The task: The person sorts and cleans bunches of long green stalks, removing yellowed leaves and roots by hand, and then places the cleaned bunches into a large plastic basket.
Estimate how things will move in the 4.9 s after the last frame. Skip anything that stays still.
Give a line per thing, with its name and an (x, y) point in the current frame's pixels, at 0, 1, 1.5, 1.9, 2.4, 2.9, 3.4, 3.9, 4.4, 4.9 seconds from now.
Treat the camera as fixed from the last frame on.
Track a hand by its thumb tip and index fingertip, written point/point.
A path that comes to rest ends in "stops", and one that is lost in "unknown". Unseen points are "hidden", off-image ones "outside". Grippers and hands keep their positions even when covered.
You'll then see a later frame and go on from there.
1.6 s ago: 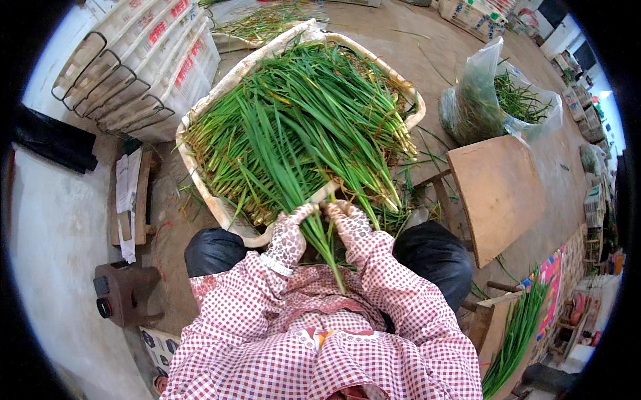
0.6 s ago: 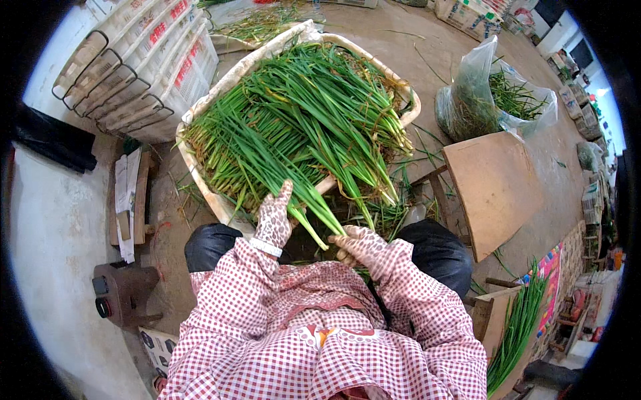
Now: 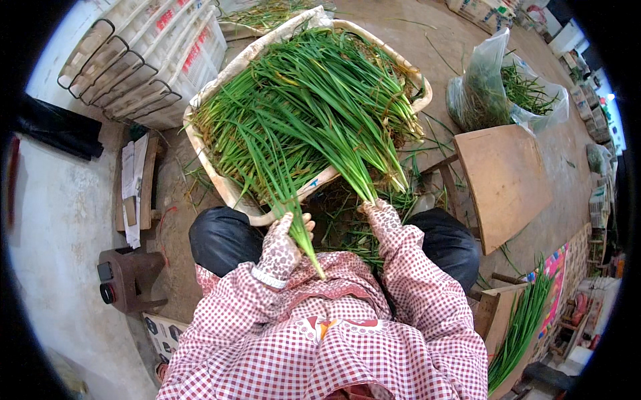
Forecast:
bunch of green stalks: (280, 192) (212, 178) (307, 176) (325, 131) (284, 168) (303, 173) (285, 179) (300, 166) (238, 173) (294, 175)
left hand: (288, 214)/(299, 210) (235, 183)/(240, 180) (301, 189)/(301, 180) (327, 228)/(336, 221) (328, 218)/(338, 203) (318, 244)/(331, 233) (309, 234)/(314, 218) (322, 239)/(323, 225) (271, 204)/(273, 188) (329, 208)/(342, 199)
right hand: (364, 201)/(358, 206) (368, 195)/(374, 187) (358, 218)/(352, 226) (357, 191)/(349, 196) (341, 240)/(336, 241) (306, 212)/(297, 193) (378, 132)/(384, 124) (311, 197)/(320, 165) (435, 134)/(436, 134) (335, 227)/(332, 218)

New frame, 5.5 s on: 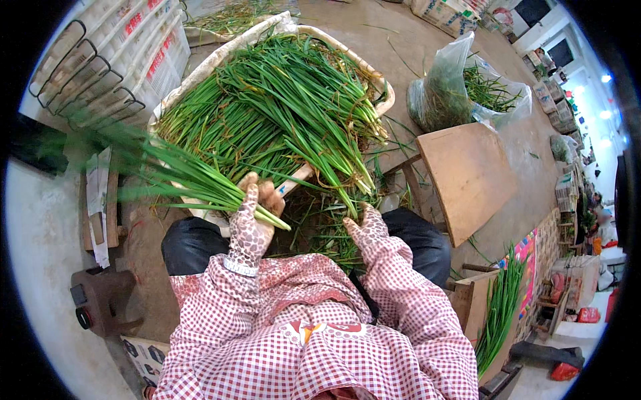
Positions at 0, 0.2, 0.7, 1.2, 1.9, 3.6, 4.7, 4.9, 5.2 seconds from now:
bunch of green stalks: (195, 178) (213, 199) (228, 209) (284, 191) (104, 202) (173, 176) (262, 137) (261, 140) (221, 150)
single green stalk: (322, 165) (317, 157) (308, 180) hidden hidden hidden hidden hidden hidden
small clump of green stalks: hidden hidden hidden hidden (321, 129) (327, 142) hidden hidden hidden
small clump of green stalks: hidden hidden hidden hidden hidden hidden (332, 127) (350, 108) (342, 115)
left hand: (253, 186)/(255, 176) (259, 210)/(269, 196) (281, 238)/(285, 232) (304, 232)/(311, 232) (122, 261)/(140, 243) (228, 197)/(227, 191) (303, 161)/(301, 151) (302, 161)/(299, 153) (279, 176)/(272, 158)
right hand: (350, 219)/(361, 208) (353, 204)/(344, 215) (334, 232)/(325, 250) (317, 261)/(314, 257) (328, 192)/(334, 152) (366, 185)/(368, 185) (367, 166)/(361, 170) (383, 146)/(372, 150) (373, 154)/(376, 150)

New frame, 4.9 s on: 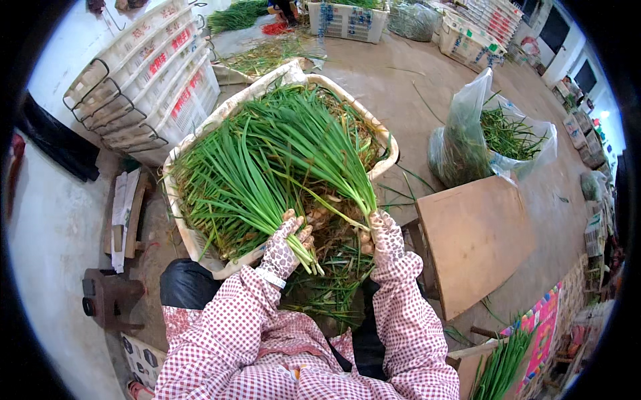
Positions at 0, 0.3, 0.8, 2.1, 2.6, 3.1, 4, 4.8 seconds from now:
bunch of green stalks: (255, 195) (203, 209) (247, 230) (157, 223) (229, 245) (172, 220) (259, 197) (174, 200)
small clump of green stalks: (340, 170) (336, 175) (298, 214) hidden hidden hidden hidden hidden
green stalks with roots: hidden hidden hidden hidden hidden hidden (315, 190) (364, 132)
left hand: (292, 220)/(292, 210) (252, 237)/(250, 219) (290, 265)/(291, 253) (206, 240)/(207, 228) (265, 279)/(266, 269) (212, 246)/(216, 234) (301, 231)/(300, 220) (224, 226)/(223, 218)
right hand: (372, 211)/(362, 214) (364, 218)/(371, 212) (323, 261)/(321, 255) (303, 283)/(318, 262) (283, 263)/(279, 259) (280, 294)/(292, 264) (339, 236)/(351, 222) (395, 219)/(392, 209)

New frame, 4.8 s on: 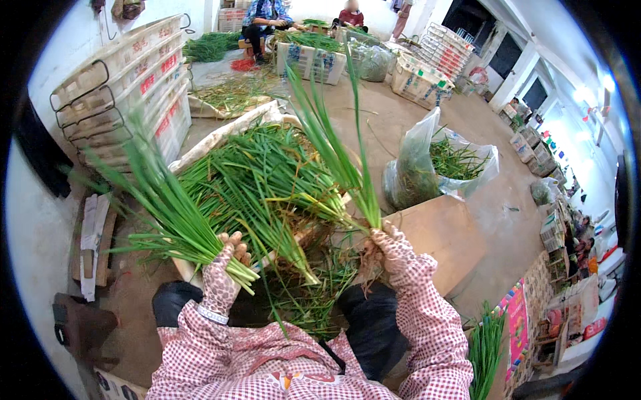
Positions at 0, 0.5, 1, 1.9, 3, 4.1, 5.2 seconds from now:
bunch of green stalks: (180, 218) (221, 250) (232, 257) (210, 260) (190, 233) (212, 276) (206, 272)
green stalks with roots: (346, 165) (262, 253) (256, 278) (271, 284) (258, 241) (336, 201) (410, 21)
left hand: (230, 244)/(227, 236) (252, 276)/(256, 275) (254, 282)/(261, 280) (240, 284)/(245, 281) (217, 247)/(220, 243) (250, 299)/(246, 288) (244, 293)/(242, 286)
right hand: (373, 229)/(368, 223) (301, 301)/(299, 285) (288, 306)/(287, 299) (282, 285)/(280, 280) (289, 286)/(282, 289) (395, 210)/(397, 206) (457, 47)/(453, 57)

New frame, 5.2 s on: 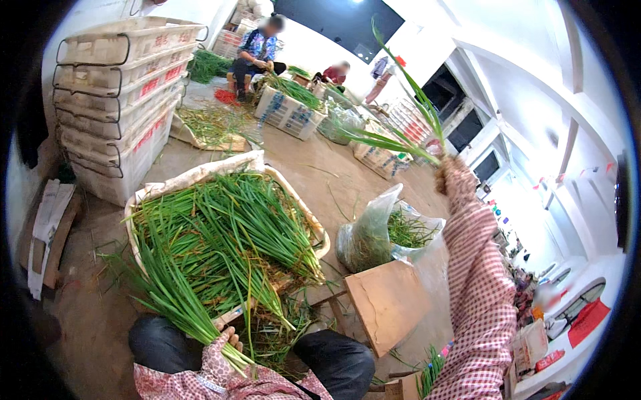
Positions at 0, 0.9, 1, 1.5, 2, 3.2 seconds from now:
bunch of green stalks: (185, 308) (181, 300) (170, 295) (196, 284) (171, 291) (181, 314)
green stalks with yellowed leaves: (262, 290) (262, 290) (262, 290) (262, 290) (259, 248) (235, 292)
left hand: (225, 333)/(221, 326) (218, 331)/(216, 322) (213, 326)/(206, 315) (236, 312)/(234, 305) (217, 325)/(214, 316) (223, 340)/(213, 330)
right hand: (444, 154)/(438, 160) (258, 348)/(257, 341) (258, 337)/(268, 325) (283, 352)/(285, 351) (296, 292)/(295, 291) (265, 342)/(262, 336)

